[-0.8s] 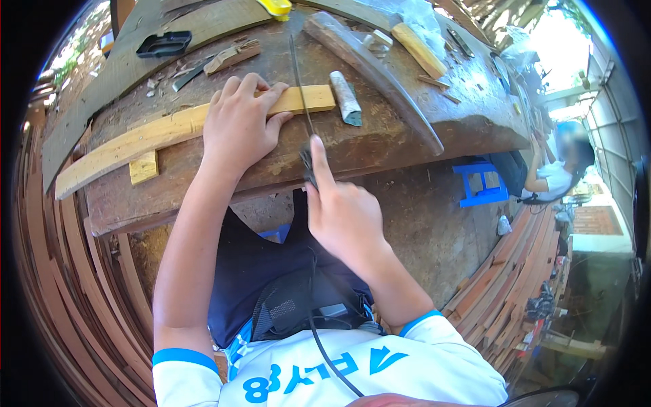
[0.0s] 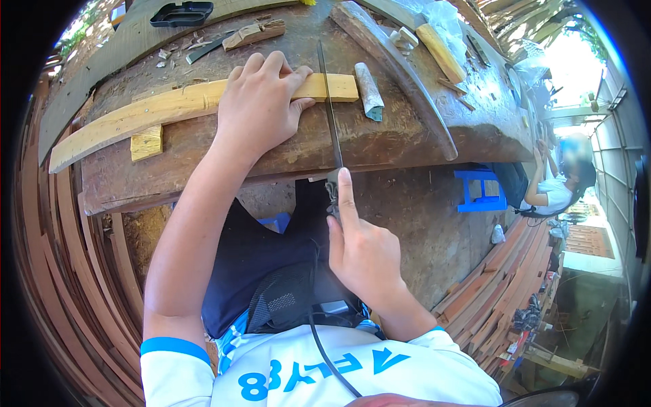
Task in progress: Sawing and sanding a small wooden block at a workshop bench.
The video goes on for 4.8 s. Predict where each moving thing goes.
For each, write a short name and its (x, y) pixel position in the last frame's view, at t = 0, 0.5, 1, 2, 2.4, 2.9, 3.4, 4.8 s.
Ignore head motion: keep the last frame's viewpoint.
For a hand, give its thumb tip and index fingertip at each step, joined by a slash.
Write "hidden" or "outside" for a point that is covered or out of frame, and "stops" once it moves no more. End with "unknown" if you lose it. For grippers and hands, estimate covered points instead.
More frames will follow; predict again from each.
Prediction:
hand saw with dark wrapped handle: (338, 158) (339, 119) (343, 143) (346, 151) (336, 90) (338, 100) (350, 115) (338, 107)
long curved yellow wooden slat: (201, 100) (194, 99) (195, 95) (187, 93) (193, 98) (194, 95) (199, 92) (197, 97)
left hand: (305, 99)/(304, 72) (312, 96)/(309, 69) (298, 93)/(279, 67) (295, 86)/(285, 63) (303, 86)/(287, 69) (294, 87)/(286, 69) (295, 82)/(289, 68) (296, 88)/(282, 70)
right hand: (332, 219)/(349, 166) (332, 186)/(350, 135) (339, 210)/(362, 163) (340, 220)/(366, 171) (333, 156)/(350, 120) (340, 171)/(355, 131) (349, 173)/(359, 140) (336, 169)/(353, 135)

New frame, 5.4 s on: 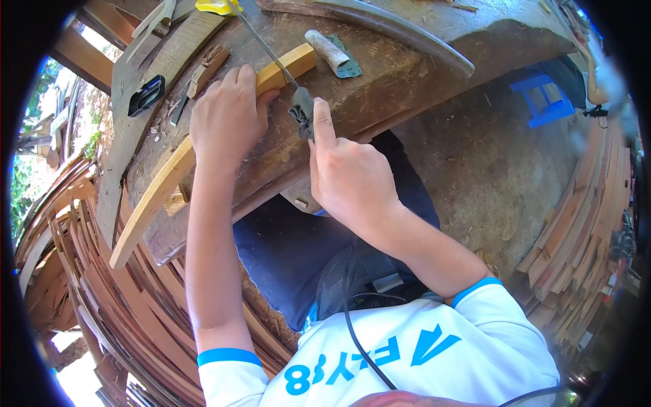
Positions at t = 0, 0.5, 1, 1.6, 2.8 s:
hand saw with dark wrapped handle: (292, 81) (274, 72) (287, 81) (333, 130) (294, 79)
left hand: (270, 91)/(245, 87) (269, 84)/(240, 73) (271, 85)/(245, 68) (282, 87)/(259, 72) (280, 96)/(256, 60)
right hand: (313, 151)/(325, 106) (304, 133)/(309, 85) (321, 148)/(323, 98) (352, 187)/(354, 129) (329, 146)/(332, 92)

